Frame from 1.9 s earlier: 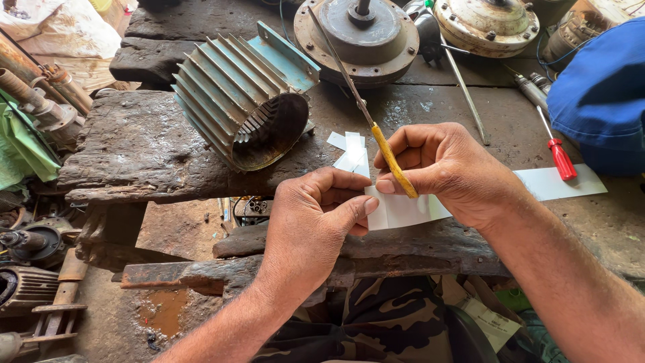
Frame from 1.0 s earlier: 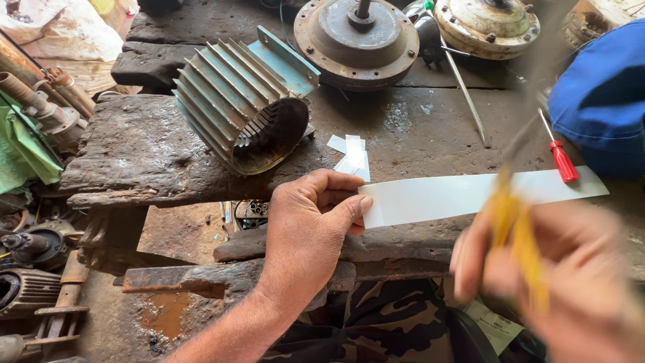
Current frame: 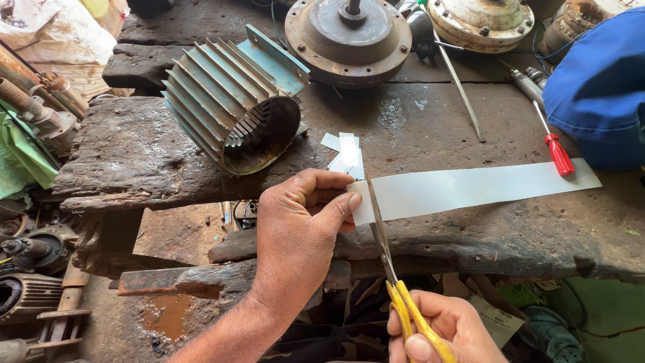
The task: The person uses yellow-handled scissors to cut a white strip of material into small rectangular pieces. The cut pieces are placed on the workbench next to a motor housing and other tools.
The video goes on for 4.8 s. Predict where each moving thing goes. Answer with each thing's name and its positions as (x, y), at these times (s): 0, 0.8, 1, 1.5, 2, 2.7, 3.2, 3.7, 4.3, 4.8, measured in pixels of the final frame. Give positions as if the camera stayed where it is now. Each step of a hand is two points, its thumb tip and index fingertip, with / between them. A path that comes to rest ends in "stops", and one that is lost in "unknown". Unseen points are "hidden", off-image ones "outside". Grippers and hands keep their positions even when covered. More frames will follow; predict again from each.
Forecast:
yellow-handled scissors: (389, 269) (386, 268) (387, 268) (384, 254) (384, 249) (380, 240) (412, 240) (445, 221) (436, 156) (404, 110)
small white rectangular piece: (362, 203) (361, 204) (361, 203) (362, 203) (362, 204) (363, 205) (352, 174) (346, 124) (363, 217) (373, 211)
small white rectangular piece: hidden hidden hidden hidden hidden hidden hidden (340, 126) (325, 138) (325, 138)
left hand: (356, 194)/(354, 183) (356, 195)/(354, 184) (356, 194)/(356, 183) (358, 194)/(355, 184) (357, 195)/(356, 184) (358, 195)/(358, 187) (343, 158)/(341, 161) (345, 121)/(344, 122) (361, 206)/(351, 216) (370, 204)/(361, 172)
right hand: (409, 333)/(396, 325) (403, 334)/(395, 326) (399, 337)/(398, 328) (405, 322)/(393, 312) (400, 320)/(388, 305) (391, 303)/(385, 297) (416, 312)/(406, 297) (438, 293)/(433, 278) (422, 219)/(445, 186) (399, 193)/(404, 157)

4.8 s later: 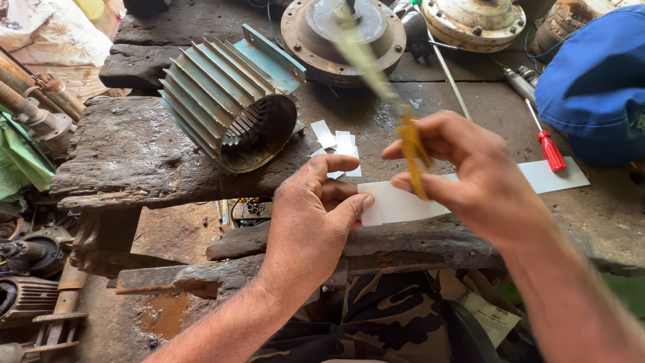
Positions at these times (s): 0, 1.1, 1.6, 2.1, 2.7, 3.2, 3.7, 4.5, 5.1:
yellow-handled scissors: (399, 106) (359, 107) (358, 105) (539, 87) (411, 280) (385, 265) (382, 266) (381, 255) (379, 245)
long white strip: (474, 189) (501, 182) (503, 180) (460, 185) stops
small white rectangular piece: (370, 206) (373, 204) (372, 203) (366, 198) (358, 196) (357, 198) (356, 200) stops
left hand: (367, 199)/(358, 168) (369, 197)/(368, 183) (370, 194)/(367, 181) (359, 190)/(359, 179) (351, 189)/(351, 175) (352, 190)/(352, 178) (351, 191)/(349, 181) (353, 194)/(354, 175) (355, 196)/(355, 180)
right hand: (395, 188)/(400, 153) (379, 184)/(379, 163) (378, 185)/(377, 161) (479, 186)/(477, 158) (440, 343)/(425, 339) (403, 327)/(392, 321) (394, 330)/(393, 324) (393, 325)/(388, 312) (389, 310)/(386, 302)

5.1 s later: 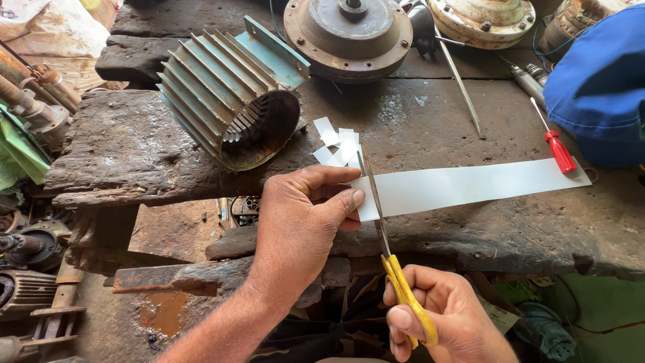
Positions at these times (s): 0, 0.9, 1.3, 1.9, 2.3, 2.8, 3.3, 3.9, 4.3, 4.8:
yellow-handled scissors: (384, 242) (421, 232) (498, 183) (447, 131) (412, 102) (422, 98) (420, 103) (480, 89) (422, 284) (396, 258)
long white strip: (473, 184) (484, 185) (484, 185) (475, 185) (474, 198) (467, 208) (466, 215) (477, 193) (485, 168) (494, 180)
small white rectangular piece: (366, 200) (359, 137) (369, 177) (372, 200) (358, 194) (362, 169) (371, 151) stops
small white rectangular piece: hidden (355, 132) (384, 140) stops
left hand: (362, 192)/(362, 175) (352, 129)/(351, 134) (356, 167)/(350, 181) (367, 195)/(356, 162) (352, 187)/(345, 155) (354, 161)/(354, 140) (394, 181)/(385, 169) (377, 175)/(380, 174) (374, 172)/(376, 158) (375, 181)/(374, 156)
right hand: (395, 308)/(391, 299) (426, 302)/(415, 290) (457, 261)/(463, 243) (425, 201)/(440, 172) (412, 181)/(417, 153) (413, 178)/(421, 148) (415, 180)/(417, 152) (442, 165)/(459, 140) (443, 346)/(430, 337) (413, 327)/(398, 315)

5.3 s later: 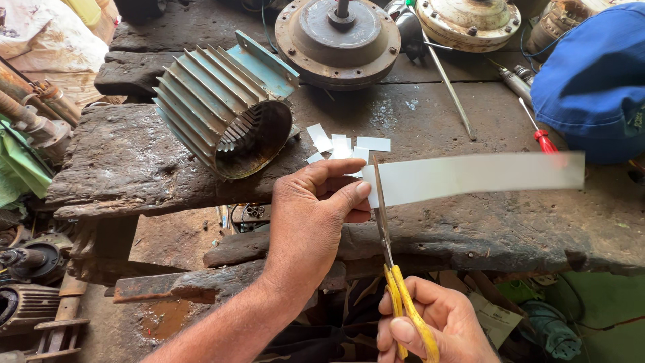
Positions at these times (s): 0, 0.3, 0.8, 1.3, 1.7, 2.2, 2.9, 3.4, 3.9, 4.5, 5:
yellow-handled scissors: (388, 252) (388, 254) (389, 255) (388, 257) (387, 256) (389, 257) (389, 258) (390, 258) (391, 247) (386, 233) (386, 229)
long white strip: (474, 172) (476, 173) (480, 176) (479, 177) (481, 177) (483, 180) (483, 179) (485, 180) (485, 180) (481, 172) (482, 172)
left hand: (367, 184)/(368, 164) (367, 186)/(367, 164) (369, 187)/(370, 166) (370, 188)/(369, 165) (371, 190)/(371, 166) (371, 191)/(371, 167) (372, 191)/(371, 168) (373, 192)/(372, 170) (374, 195)/(372, 172) stops
right hand: (398, 319)/(384, 305) (400, 319)/(385, 306) (400, 322)/(389, 311) (398, 324)/(387, 312) (397, 322)/(387, 313) (397, 324)/(389, 315) (395, 326)/(392, 316) (394, 325)/(393, 315) (396, 313)/(394, 307) (393, 294)/(388, 289) (395, 289)/(389, 286)

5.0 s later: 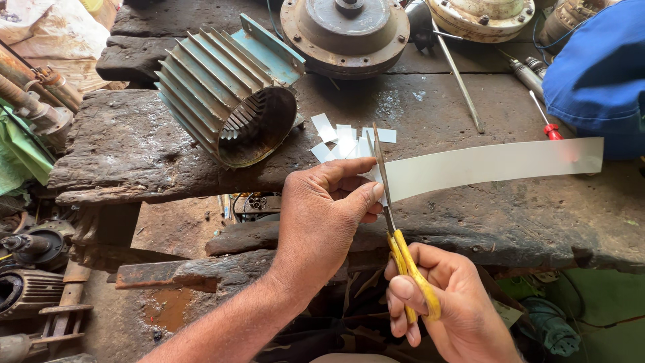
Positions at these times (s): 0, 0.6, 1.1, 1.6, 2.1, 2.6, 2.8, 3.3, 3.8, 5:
yellow-handled scissors: (389, 219) (422, 203) (443, 197) (413, 141) (419, 143) (418, 144) (415, 144) (402, 160) (413, 142) (359, 88)
long white strip: (489, 162) (489, 165) (489, 165) (489, 164) (489, 171) (494, 172) (493, 173) (474, 186) (478, 184) (471, 177)
small white rectangular piece: (365, 148) (365, 148) (365, 148) (365, 154) (364, 160) (376, 168) (375, 171) (366, 194) (377, 193) (368, 189)
thin white sliver: hidden (357, 138) (356, 116) stops
left hand: (380, 186)/(376, 162) (350, 141)/(346, 117) (356, 176)/(360, 137) (344, 179)/(370, 158) (338, 186)/(343, 191) (370, 182)/(371, 177) (371, 188)/(371, 187) (354, 200)/(346, 202) (365, 193)/(359, 167) (364, 184)/(363, 165)
right hand: (398, 278)/(391, 276) (418, 269)/(413, 260) (428, 267)/(425, 252) (411, 202)/(440, 167) (413, 207)/(442, 174) (412, 206)/(442, 174) (410, 206)/(441, 173) (392, 217)/(425, 186) (400, 205)/(424, 174) (376, 167)/(376, 146)

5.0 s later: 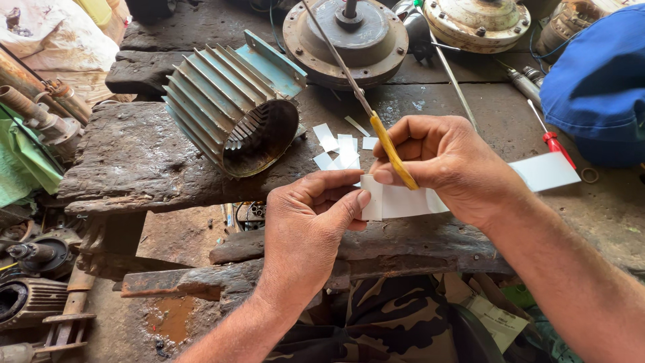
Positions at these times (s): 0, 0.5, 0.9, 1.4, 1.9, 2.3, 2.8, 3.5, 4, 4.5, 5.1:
yellow-handled scissors: (362, 99) (364, 101) (365, 99) (362, 102) (501, 117) (407, 283) (404, 280) (379, 241) (375, 241) (372, 228) (371, 219)
long white strip: (474, 186) (475, 186) (476, 186) (473, 186) (465, 178) (436, 153) (422, 147) (436, 155) (433, 155) (435, 158) (438, 159)
small white rectangular piece: (372, 199) (376, 200) (377, 199) (375, 199) (365, 194) (350, 174) (339, 173) (349, 182) stops
left hand: (367, 193)/(366, 174) (371, 192)/(372, 177) (371, 191)/(372, 176) (370, 196)/(370, 178) (359, 192)/(357, 166) (341, 174)/(337, 152) (332, 173)/(328, 150) (344, 180)/(340, 157) (341, 180)/(338, 157) (344, 180)/(341, 159) (347, 181)/(344, 161)
right hand: (379, 176)/(378, 156) (383, 180)/(381, 158) (383, 178)/(382, 156) (381, 180)/(380, 158) (470, 227)/(461, 197) (455, 346)/(429, 341) (448, 346)/(429, 344) (403, 301)/(391, 300) (390, 307)/(388, 305) (390, 288)/(383, 289) (385, 277)/(380, 278)

